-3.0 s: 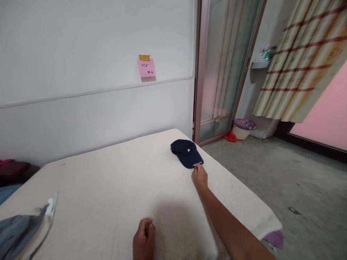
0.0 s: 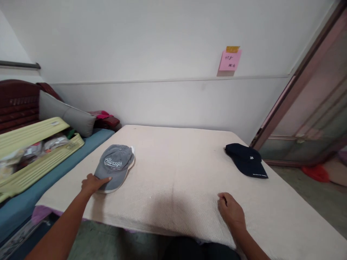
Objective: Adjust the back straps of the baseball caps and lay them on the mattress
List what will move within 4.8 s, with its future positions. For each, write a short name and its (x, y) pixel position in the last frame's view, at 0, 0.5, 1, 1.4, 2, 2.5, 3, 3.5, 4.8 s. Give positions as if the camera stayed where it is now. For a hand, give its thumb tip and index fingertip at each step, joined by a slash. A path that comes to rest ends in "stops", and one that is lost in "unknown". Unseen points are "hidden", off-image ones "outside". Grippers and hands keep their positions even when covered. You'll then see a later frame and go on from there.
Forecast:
gray baseball cap with Always lettering: (114, 165) (118, 164) (165, 203) (184, 224) (186, 231) (190, 230) outside outside outside
left hand: (110, 176)/(98, 176) (109, 171)/(108, 167) (153, 214)/(149, 198) outside/(173, 232) (168, 223)/(172, 208) (181, 228)/(181, 218) (198, 245)/(198, 243) (207, 246)/(208, 251) outside
right hand: (222, 199)/(219, 196) (223, 199)/(220, 197) (215, 208)/(205, 212) (235, 211)/(215, 202) (242, 249)/(237, 253) (237, 234)/(231, 234) outside (238, 257)/(233, 250) outside/(216, 237)

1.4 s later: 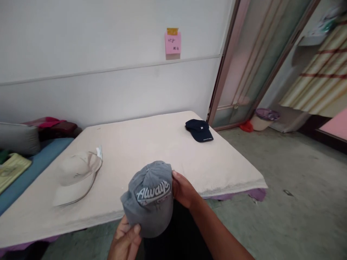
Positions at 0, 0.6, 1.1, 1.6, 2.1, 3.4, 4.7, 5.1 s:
gray baseball cap with Always lettering: (149, 196) (148, 200) (156, 199) (162, 216) (164, 223) (167, 236) stops
left hand: (137, 224)/(135, 205) (119, 201)/(124, 188) (134, 199)/(136, 192) (146, 204)/(149, 203) (152, 202)/(154, 205) (161, 211)/(164, 210) (154, 208)/(157, 209) (156, 210)/(158, 210)
right hand: (173, 170)/(161, 170) (170, 192)/(165, 196) (183, 186)/(178, 188) (186, 209)/(182, 211) (177, 199)/(175, 197) (162, 206)/(159, 193) (164, 206)/(163, 210) (163, 206)/(166, 213)

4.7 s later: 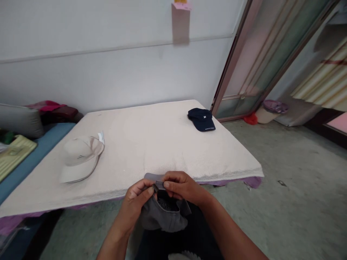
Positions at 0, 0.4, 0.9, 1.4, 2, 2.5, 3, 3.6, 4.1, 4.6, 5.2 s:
gray baseball cap with Always lettering: (163, 211) (163, 212) (164, 214) (164, 216) (164, 215) (164, 211) (165, 215) (166, 218) stops
left hand: (154, 187)/(157, 187) (156, 189)/(158, 189) (156, 189)/(157, 190) (159, 188)/(158, 194) (158, 192)/(158, 190) (158, 190)/(155, 192) (162, 193)/(160, 193) (165, 194)/(162, 194) (165, 192)/(164, 193) (163, 192)/(160, 191) (163, 197)/(161, 197)
right hand: (164, 185)/(163, 189) (163, 185)/(165, 191) (163, 191)/(166, 196) (161, 189)/(158, 186) (163, 193)/(161, 191) (169, 180)/(169, 178) (166, 192)/(163, 191) (168, 190)/(164, 191) (167, 189)/(164, 190) (166, 190)/(161, 191) (173, 199)/(166, 191)

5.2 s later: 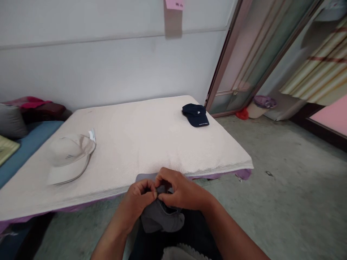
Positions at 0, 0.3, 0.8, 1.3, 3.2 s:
gray baseball cap with Always lettering: (160, 214) (159, 214) (160, 211) (159, 211) (144, 182)
left hand: (156, 194)/(153, 195) (156, 193)/(151, 194) (145, 191)/(146, 193) (150, 186)/(150, 192) (114, 166)/(123, 162)
right hand: (165, 196)/(158, 188) (162, 196)/(160, 186) (161, 190)/(161, 182) (162, 183)/(162, 178) (180, 195)/(172, 188)

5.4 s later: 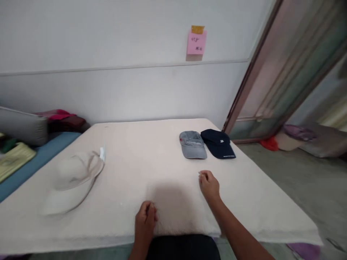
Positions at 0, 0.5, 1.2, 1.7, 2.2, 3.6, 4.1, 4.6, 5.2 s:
beige baseball cap: (73, 179) (73, 179) (69, 181) (68, 172) (53, 163) outside outside outside hidden
left hand: (154, 204)/(155, 209) (119, 213)/(120, 214) (51, 212)/(56, 209) (60, 193)/(57, 196) (61, 200)/(59, 204) unknown
right hand: (201, 175)/(200, 173) (196, 184)/(194, 183) (196, 184)/(194, 182) (196, 184)/(194, 182) (196, 184)/(194, 182) outside/(192, 259) outside outside outside

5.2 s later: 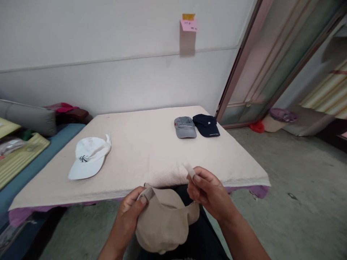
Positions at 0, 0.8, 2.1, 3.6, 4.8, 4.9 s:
beige baseball cap: (163, 220) (160, 223) (158, 229) (161, 248) (158, 251) (158, 252)
left hand: (148, 194)/(152, 201) (144, 195)/(147, 196) (145, 192)/(144, 193) (151, 201)/(155, 205) (151, 203)/(154, 208) (151, 204)/(153, 208)
right hand: (194, 175)/(191, 180) (181, 186)/(183, 194) (166, 194)/(167, 201) (167, 211)/(169, 218) (163, 213)/(169, 221) (163, 214)/(169, 222)

